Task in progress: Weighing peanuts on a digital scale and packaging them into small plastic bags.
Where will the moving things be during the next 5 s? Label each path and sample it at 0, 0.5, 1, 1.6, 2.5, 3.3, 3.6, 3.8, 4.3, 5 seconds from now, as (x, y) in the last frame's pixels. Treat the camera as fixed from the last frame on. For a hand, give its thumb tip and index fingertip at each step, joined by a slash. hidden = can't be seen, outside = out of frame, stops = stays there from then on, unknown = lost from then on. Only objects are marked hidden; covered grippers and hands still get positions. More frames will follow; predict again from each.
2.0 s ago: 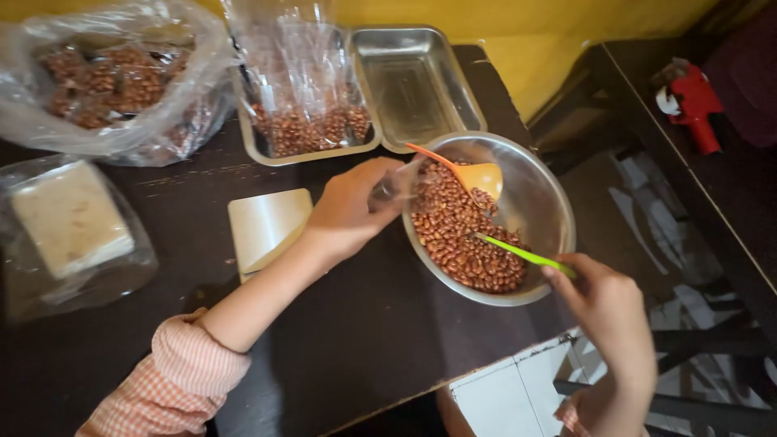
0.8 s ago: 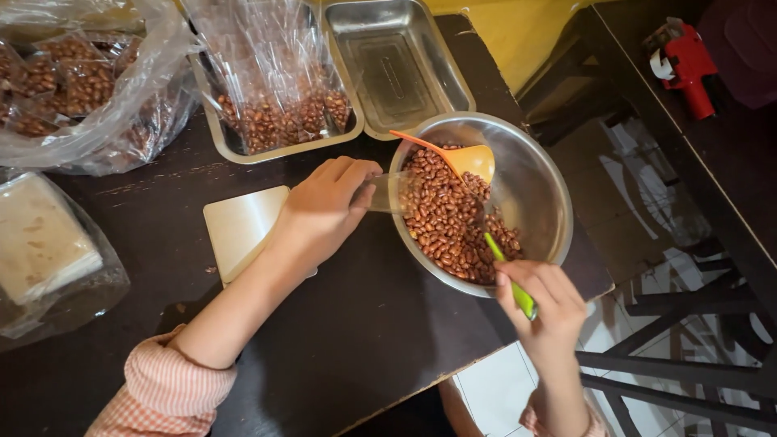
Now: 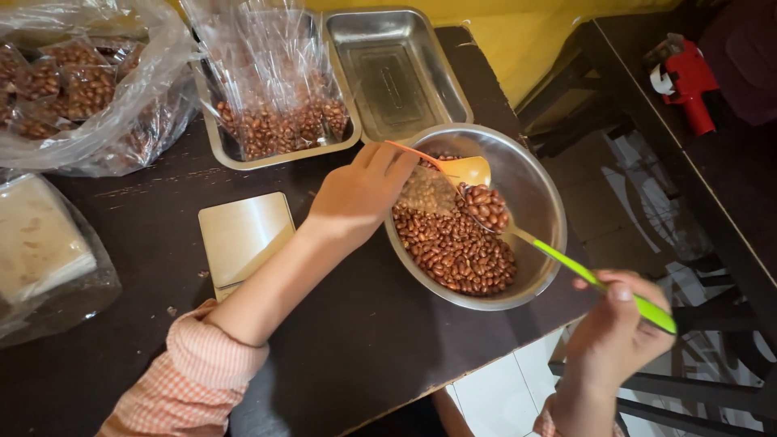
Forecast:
green-handled metal spoon: (561, 257) (563, 247) (545, 233) (523, 251) (565, 207) (526, 231) (485, 226) (488, 238) (507, 249) (507, 249)
small clear plastic bag: (421, 191) (453, 201) (432, 193) (407, 175) (416, 183) (392, 180) (395, 181) (400, 192) (383, 244) (227, 254)
left hand: (369, 178)/(408, 158) (409, 193)/(435, 177) (432, 214)/(440, 186) (394, 186)/(402, 178) (401, 203)/(408, 184) (417, 198)/(430, 184) (424, 209)/(434, 176) (428, 221)/(442, 182) (401, 280)/(428, 219) (203, 273)/(209, 275)
right hand: (617, 284)/(610, 283) (616, 261)/(612, 257) (586, 269)/(590, 253) (545, 259)/(544, 258) (632, 208)/(625, 219) (554, 223)/(553, 221) (493, 235)/(506, 230) (499, 262)/(507, 249) (405, 247)/(409, 232) (277, 266)/(270, 265)

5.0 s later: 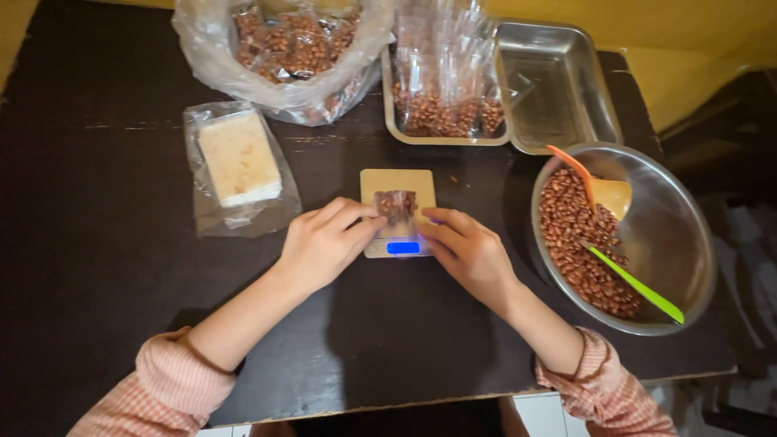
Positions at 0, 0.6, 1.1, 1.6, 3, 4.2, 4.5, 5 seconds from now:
small clear plastic bag: (397, 212) (394, 202) (394, 202) (394, 202) (454, 102) hidden hidden hidden
pack of empty plastic bags: (239, 159) (239, 159) (239, 159) (239, 159) (239, 159) (290, 176) (285, 174) (284, 170)
left hand: (374, 224)/(375, 227) (350, 212)/(373, 192) (341, 214)/(369, 178) (373, 218)/(381, 217) (312, 195)/(312, 185) (310, 189)/(306, 196) (323, 200)/(314, 206) (312, 189)/(304, 194)
right hand: (428, 235)/(423, 233) (444, 226)/(432, 197) (454, 226)/(438, 196) (448, 228)/(437, 199) (436, 121)/(437, 116) (330, 204)/(338, 201) (326, 205)/(320, 195) (327, 217)/(335, 213)

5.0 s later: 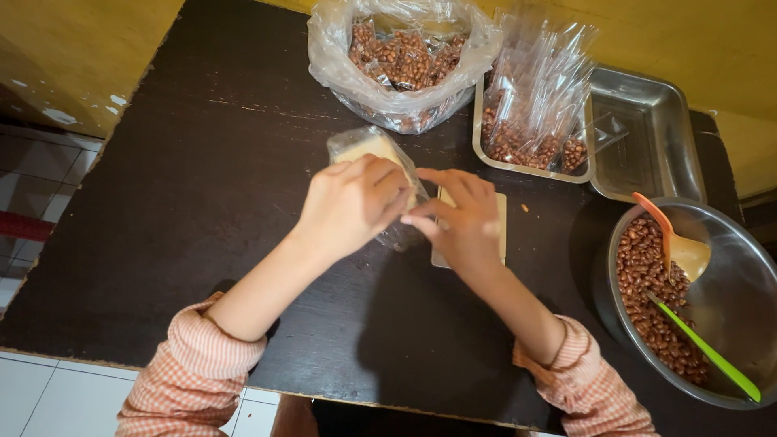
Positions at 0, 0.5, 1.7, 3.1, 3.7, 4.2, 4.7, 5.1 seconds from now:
green-handled metal spoon: (699, 344) (699, 344) (699, 344) (699, 344) (699, 344) (707, 332) (773, 353) (707, 347)
small clear plastic bag: hidden (422, 179) (424, 204) (423, 216) (431, 222) (552, 234) (679, 228) (652, 230)
pack of empty plastic bags: (374, 168) (344, 148) stops
left hand: (408, 189)/(398, 192) (435, 215)/(433, 188) (430, 194)/(428, 192) (442, 238)/(438, 191) (439, 234)/(451, 212) (551, 243)/(569, 228) (653, 229)/(683, 214) (644, 215)/(648, 205)
right hand: (408, 218)/(417, 215) (469, 177)/(472, 166) (444, 197)/(446, 199) (448, 239)/(443, 240) (616, 309)/(622, 285) (718, 358)/(730, 342) outside (685, 372)/(703, 374)

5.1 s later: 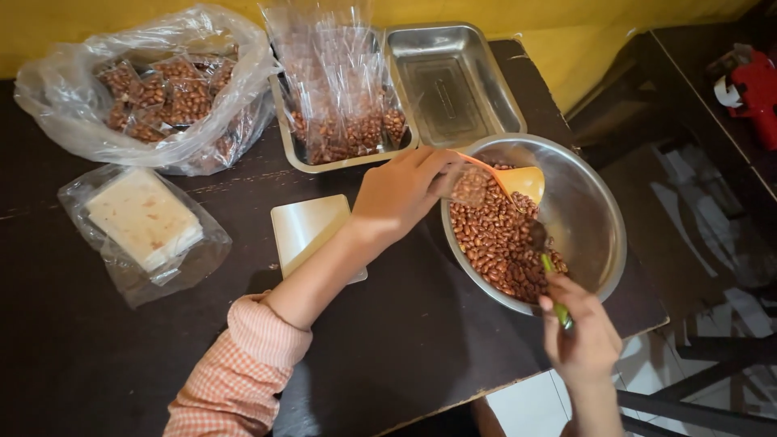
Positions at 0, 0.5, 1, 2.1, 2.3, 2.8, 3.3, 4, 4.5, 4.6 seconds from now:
green-handled metal spoon: (549, 269) (579, 275) (623, 263) (573, 266) (548, 267) (600, 262) (574, 240) (560, 254) (597, 240) (607, 236)
small clear plastic bag: (466, 185) (471, 196) (480, 194) (473, 179) (472, 179) (479, 186) (500, 211) (455, 174) (473, 183) (473, 183)
left hand: (453, 173)/(455, 162) (421, 190)/(457, 163) (419, 184)/(461, 167) (456, 187)/(468, 175) (457, 185)/(466, 173) (447, 186)/(462, 168) (457, 203)/(495, 181) (452, 181)/(462, 157) (433, 178)/(457, 158) (429, 179)/(455, 157)
right hand: (541, 300)/(553, 295) (618, 309)/(632, 309) (728, 309)/(723, 296) (593, 283)/(610, 278) (563, 291)/(579, 297) (676, 303)/(680, 306) (631, 263)/(645, 251) (593, 272)/(604, 272) (678, 257)/(678, 260) (695, 256)/(696, 260)

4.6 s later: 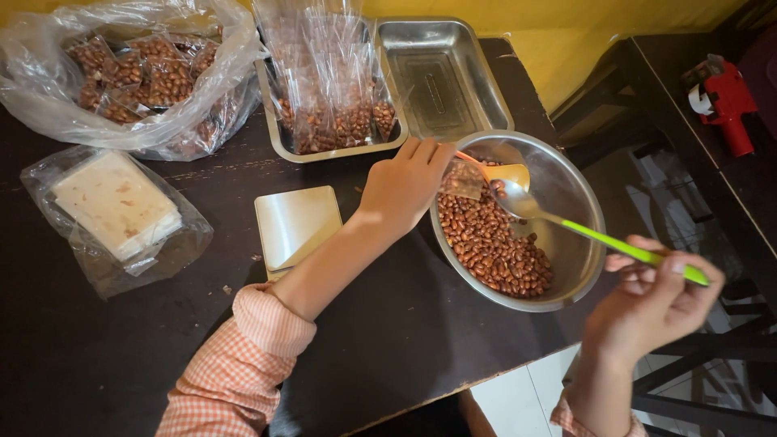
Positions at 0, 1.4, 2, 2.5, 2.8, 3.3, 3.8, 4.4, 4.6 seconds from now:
green-handled metal spoon: (589, 233) (510, 248) (513, 262) stops
small clear plastic bag: (461, 178) (448, 190) (412, 229) (302, 233) (286, 223) (289, 227) stops
left hand: (417, 173)/(444, 151) (472, 216)/(481, 183) (426, 274)/(445, 194) (276, 243)/(281, 242) (266, 240)/(269, 244) (253, 232)/(254, 235) (244, 228)/(246, 226) (263, 237)/(264, 237) (276, 242)/(280, 242)
right hand: (671, 253)/(672, 258) (520, 272)/(525, 260) (443, 220)/(444, 217) (336, 236)/(326, 234) (331, 239)/(321, 238) (348, 235)/(330, 222) (356, 236)/(341, 213) (334, 246)/(325, 223) (328, 250)/(323, 245)

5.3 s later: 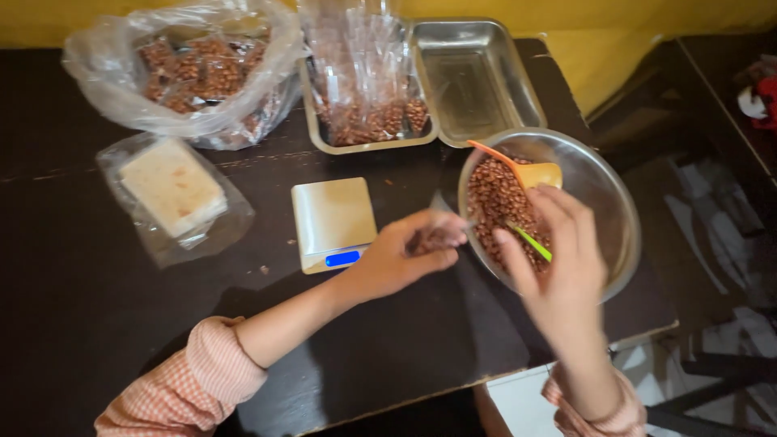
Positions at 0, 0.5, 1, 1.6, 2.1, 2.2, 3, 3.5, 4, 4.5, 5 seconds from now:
green-handled metal spoon: (534, 245) (565, 223) (577, 234) (597, 236) (579, 216) (574, 216) (557, 261) (567, 272) stops
small clear plastic bag: (435, 233) (432, 191) (437, 193) (437, 197) (437, 196) (435, 194) (433, 197) (415, 240) (334, 225) (324, 214) (324, 213)
left hand: (456, 256)/(461, 221) (462, 192)/(456, 162) (449, 210)/(452, 176) (442, 217)/(451, 190) (443, 218)/(446, 192) (442, 217)/(445, 192) (452, 216)/(455, 188) (436, 268)/(446, 207) (308, 224)/(306, 221) (297, 220)/(300, 218) (296, 217)/(297, 216)
right hand: (500, 230)/(533, 194) (576, 227)/(578, 220) (599, 241)/(603, 241) (651, 246)/(646, 249) (632, 231)/(638, 224) (630, 242)/(638, 231) (562, 275)/(563, 265) (445, 245)/(450, 218) (355, 223)/(355, 220) (353, 225)/(351, 219) (358, 236)/(348, 219)

